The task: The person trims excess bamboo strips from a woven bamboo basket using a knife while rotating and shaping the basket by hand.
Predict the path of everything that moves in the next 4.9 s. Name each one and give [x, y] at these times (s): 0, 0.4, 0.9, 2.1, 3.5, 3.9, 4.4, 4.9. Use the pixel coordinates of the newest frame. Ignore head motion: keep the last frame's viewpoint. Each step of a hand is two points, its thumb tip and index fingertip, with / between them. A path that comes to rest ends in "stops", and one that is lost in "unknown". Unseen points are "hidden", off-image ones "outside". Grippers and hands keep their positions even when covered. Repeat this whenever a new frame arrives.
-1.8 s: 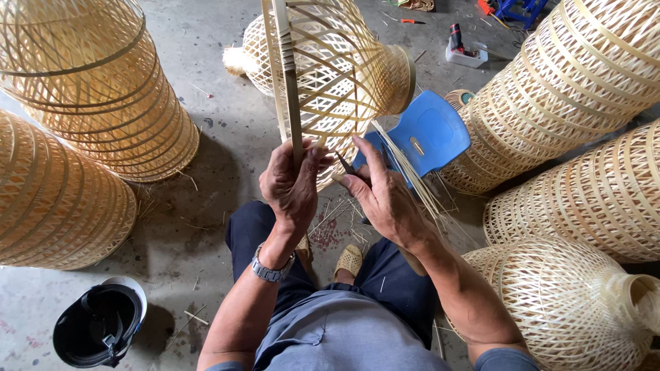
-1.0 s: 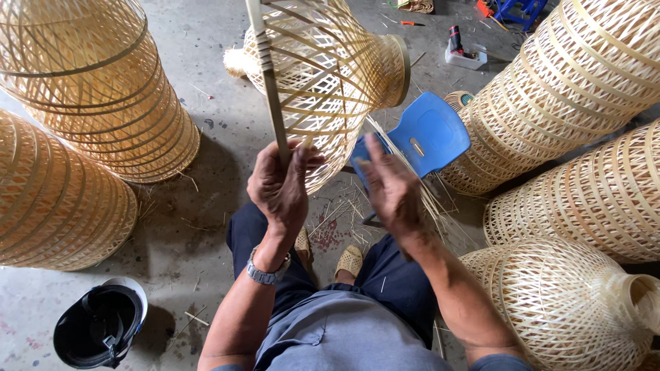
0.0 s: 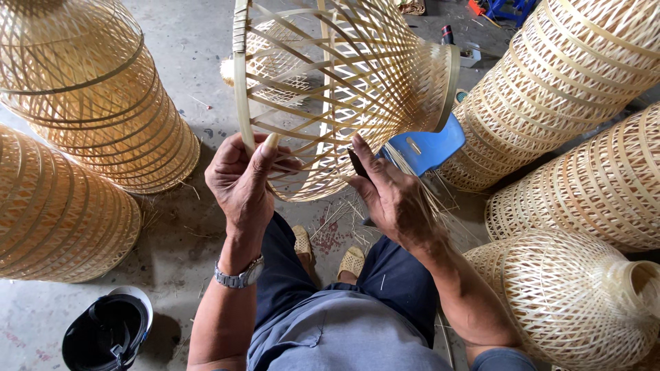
vase-shaped woven bamboo basket: [340, 91] [339, 91] [319, 97] [339, 73] [304, 76] [321, 87] [359, 112] [357, 128]
wooden-handled knife: [361, 168] [371, 172] [377, 154] [360, 164] [450, 208] [477, 188] [462, 129] [468, 143]
left hand: [267, 145]/[270, 136] [266, 140]/[271, 131] [277, 134]/[281, 130] [233, 125]/[238, 117] [213, 134]/[219, 131] [234, 139]/[238, 133] [295, 157]/[261, 128] [316, 176]/[303, 155]
right hand: [350, 183]/[360, 138] [353, 177]/[355, 147] [378, 156]/[351, 138] [345, 177]/[371, 122] [469, 114]/[453, 107] [424, 99]/[439, 97] [426, 120]/[440, 121] [431, 137]/[442, 133]

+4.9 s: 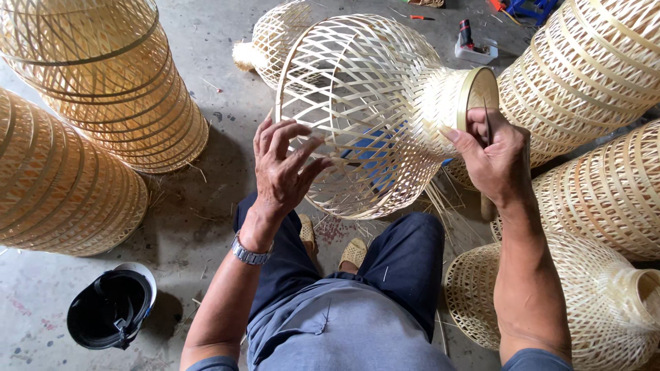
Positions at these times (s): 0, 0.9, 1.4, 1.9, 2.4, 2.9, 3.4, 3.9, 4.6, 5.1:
vase-shaped woven bamboo basket: [376, 115] [373, 105] [376, 107] [381, 103] [382, 104] [390, 99] [392, 100] [392, 102] [391, 105] [401, 98]
wooden-handled knife: [488, 136] [498, 146] [499, 157] [480, 181] [481, 179] [481, 194] [478, 199] [485, 195] stops
left hand: [332, 161]/[321, 139] [327, 150]/[306, 123] [331, 153]/[311, 124] [279, 115]/[283, 100] [313, 129]/[292, 107] [311, 127]/[296, 106] [315, 139]/[293, 103] [308, 134]/[298, 102] [306, 127]/[304, 116] [347, 140]/[325, 97]
right hand: [450, 128]/[461, 124] [459, 136]/[476, 138] [462, 146]/[478, 153] [452, 165]/[463, 166] [453, 165]/[457, 171] [456, 173]/[462, 177] [453, 178]/[460, 182] [458, 175]/[465, 190] [455, 174]/[461, 191] [462, 176]/[471, 193]

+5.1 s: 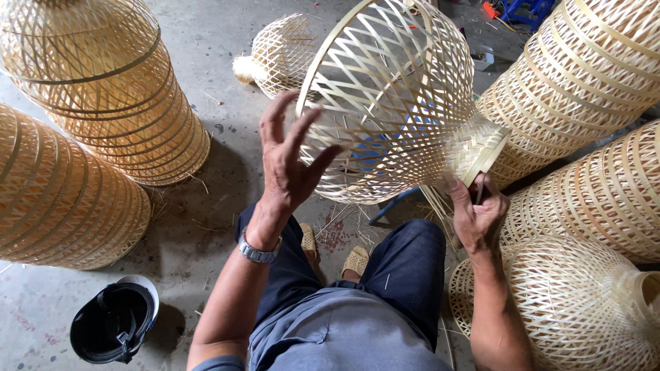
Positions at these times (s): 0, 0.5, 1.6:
vase-shaped woven bamboo basket: [394, 105] [396, 109] [408, 100]
wooden-handled knife: [478, 194] [484, 198] [468, 209]
left hand: [341, 148]/[317, 108] [347, 155]/[338, 128] [333, 126]/[287, 86]

